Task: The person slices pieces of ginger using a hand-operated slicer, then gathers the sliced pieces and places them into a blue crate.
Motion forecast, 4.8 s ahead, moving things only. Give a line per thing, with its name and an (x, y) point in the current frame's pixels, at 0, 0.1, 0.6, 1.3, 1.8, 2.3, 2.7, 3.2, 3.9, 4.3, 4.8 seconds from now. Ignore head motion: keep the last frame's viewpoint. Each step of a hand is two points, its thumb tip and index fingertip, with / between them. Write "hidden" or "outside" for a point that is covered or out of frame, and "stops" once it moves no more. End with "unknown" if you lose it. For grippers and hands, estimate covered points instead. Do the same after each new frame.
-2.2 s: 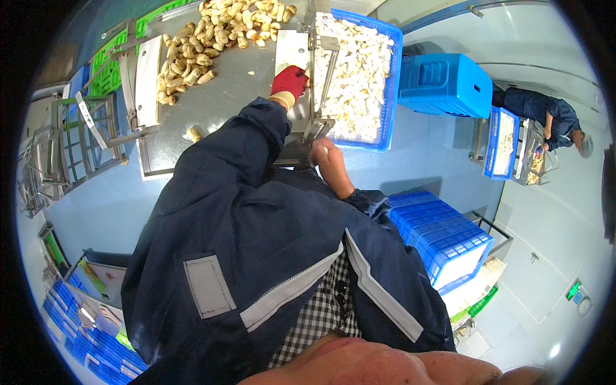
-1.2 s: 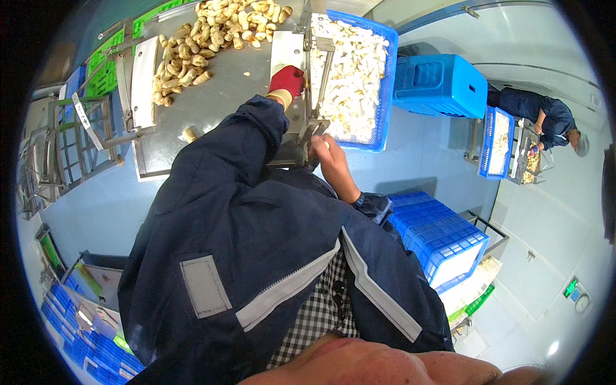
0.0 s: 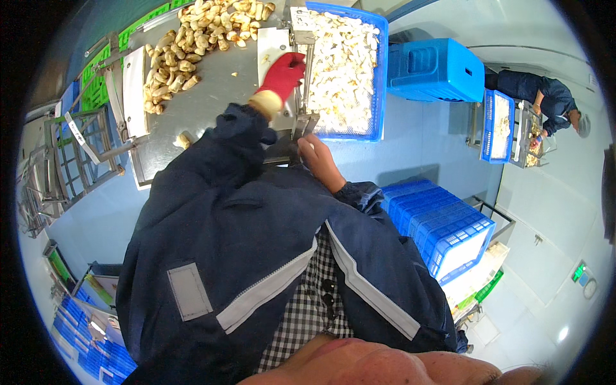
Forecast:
ginger piece: hidden hidden (233, 136) (287, 73) (294, 69) (291, 71) (287, 71) hidden hidden hidden hidden
stubby ginger piece: (183, 141) (183, 141) (183, 141) (183, 141) (183, 141) (183, 141) (183, 141) (183, 141) (183, 141) (209, 120) (249, 92)
left hand: (303, 64)/(305, 58) (261, 69)/(262, 63) (235, 143)/(229, 130) (290, 77)/(287, 68) (294, 75)/(291, 62) (294, 76)/(291, 64) (289, 77)/(289, 66) (290, 78)/(291, 65) (302, 69)/(300, 64) (212, 93)/(201, 80) (259, 97)/(257, 77)
right hand: (301, 142)/(302, 146) (299, 142)/(300, 145) (303, 143)/(304, 152) (301, 140)/(302, 147) (303, 139)/(304, 146) (308, 132)/(307, 145) (305, 135)/(304, 147) (308, 130)/(307, 141) (303, 143)/(304, 146) (301, 142)/(301, 145) (298, 143)/(299, 146)

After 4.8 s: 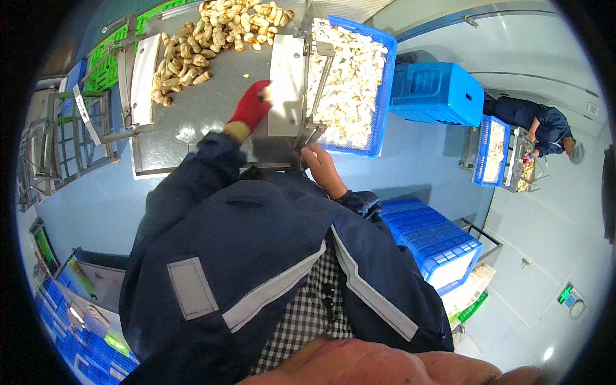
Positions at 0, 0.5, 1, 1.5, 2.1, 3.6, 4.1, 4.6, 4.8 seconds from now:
metal slicer lever with blade: (319, 90) (318, 90) (320, 90) (322, 90) (320, 91) (332, 99) (340, 98) (348, 96) (347, 96)
pile of whole ginger pieces: (209, 38) (209, 38) (209, 38) (209, 38) (209, 38) (220, 39) (214, 38) (236, 47) (232, 47)
stubby ginger piece: (267, 94) (305, 79) (306, 75) (310, 74) hidden hidden hidden hidden hidden
left hand: (270, 101)/(270, 81) (303, 86)/(305, 71) (302, 77)/(301, 73) (305, 76)/(307, 72) (303, 77)/(302, 75) (174, 54)/(167, 44) (208, 81)/(204, 67) (214, 45)/(212, 32) (220, 49)/(219, 33)
right hand: (304, 150)/(304, 154) (305, 150)/(303, 153) (310, 144)/(308, 151) (309, 150)/(308, 155) (311, 146)/(311, 154) (315, 153)/(312, 163) (321, 153)/(318, 165) stops

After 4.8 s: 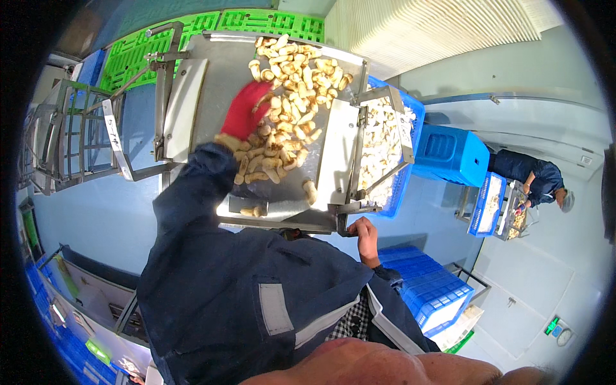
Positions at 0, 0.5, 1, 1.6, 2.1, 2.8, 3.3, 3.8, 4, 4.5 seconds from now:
metal slicer lever with blade: (384, 169) (378, 170) (369, 170) (370, 166) (365, 165) (368, 167) (370, 164) (372, 168) (369, 166) (362, 162)
pile of whole ginger pieces: (288, 104) (301, 116) (322, 143) (356, 185) stops
ginger piece: hidden hidden hidden (335, 120) (344, 144) (338, 142) (341, 140) (345, 145) (343, 144) hidden
left hand: (271, 100)/(272, 81) (287, 86)/(292, 72) (342, 79)/(348, 70) (336, 124)/(337, 117) (343, 150)/(342, 148) (341, 148)/(337, 139) (341, 146)/(337, 136) (341, 148)/(338, 139) stops
right hand: (359, 221)/(353, 230) (355, 222)/(350, 231) (351, 222)/(346, 230) (355, 215)/(349, 220) (349, 215)/(346, 220) (356, 210)/(352, 217) (352, 213)/(348, 221) (353, 213)/(349, 222) (352, 215)/(348, 220) (344, 216)/(340, 219)

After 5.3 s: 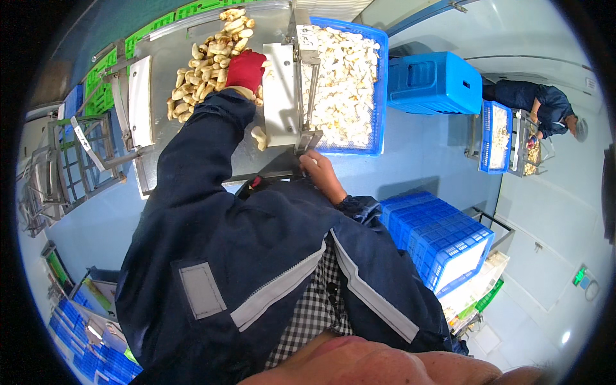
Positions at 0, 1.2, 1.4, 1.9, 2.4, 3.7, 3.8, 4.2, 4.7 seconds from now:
ginger piece: (266, 64) (291, 83) (293, 85) hidden hidden hidden hidden hidden hidden
left hand: (265, 66)/(266, 61) (287, 88)/(285, 80) (299, 86)/(298, 80) (295, 89)/(296, 83) (298, 87)/(297, 80) (254, 93)/(252, 89) (255, 94)/(253, 86) (287, 79)/(284, 81) (295, 86)/(290, 82)

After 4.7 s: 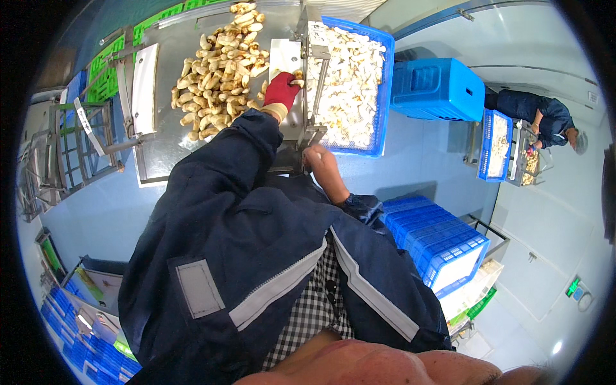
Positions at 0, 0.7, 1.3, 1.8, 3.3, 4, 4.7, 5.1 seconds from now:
ginger piece: (264, 88) (264, 88) (264, 88) (264, 88) (264, 88) (262, 91) (299, 81) (302, 82)
left hand: (300, 83)/(294, 79) (297, 86)/(291, 80) (302, 86)/(298, 82) (302, 84)/(300, 82) (304, 88)/(301, 86) (264, 91)/(260, 85) (300, 85)/(295, 84) (302, 84)/(299, 85)
right hand: (307, 149)/(309, 158) (313, 140)/(311, 155) (315, 143)/(310, 156) (319, 140)/(313, 154) (311, 151)/(307, 161) stops

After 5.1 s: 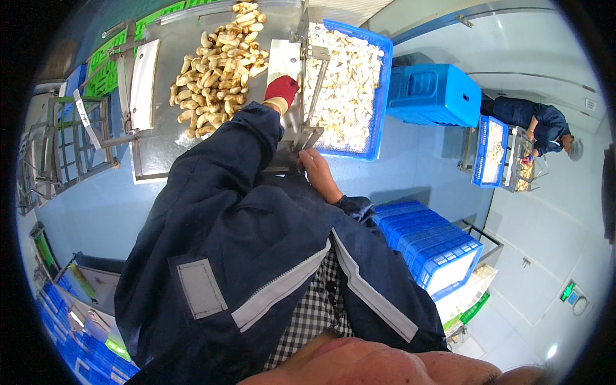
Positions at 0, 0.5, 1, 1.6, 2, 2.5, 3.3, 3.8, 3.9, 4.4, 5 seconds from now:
left hand: (297, 86)/(295, 87) (293, 86)/(291, 89) (293, 86)/(291, 88) (312, 92)/(310, 85) (260, 64)/(260, 59) (262, 62)/(263, 57) (292, 81)/(289, 79) (296, 83)/(295, 79) (293, 84)/(292, 80) (298, 86)/(295, 82) (301, 83)/(300, 79)
right hand: (304, 151)/(304, 160) (305, 148)/(303, 160) (307, 145)/(305, 157) (306, 153)/(304, 163) (302, 153)/(300, 163) (303, 152)/(300, 161) (303, 151)/(300, 160) (304, 150)/(302, 161) (306, 144)/(304, 157) (315, 139)/(308, 152) (306, 150)/(302, 162)

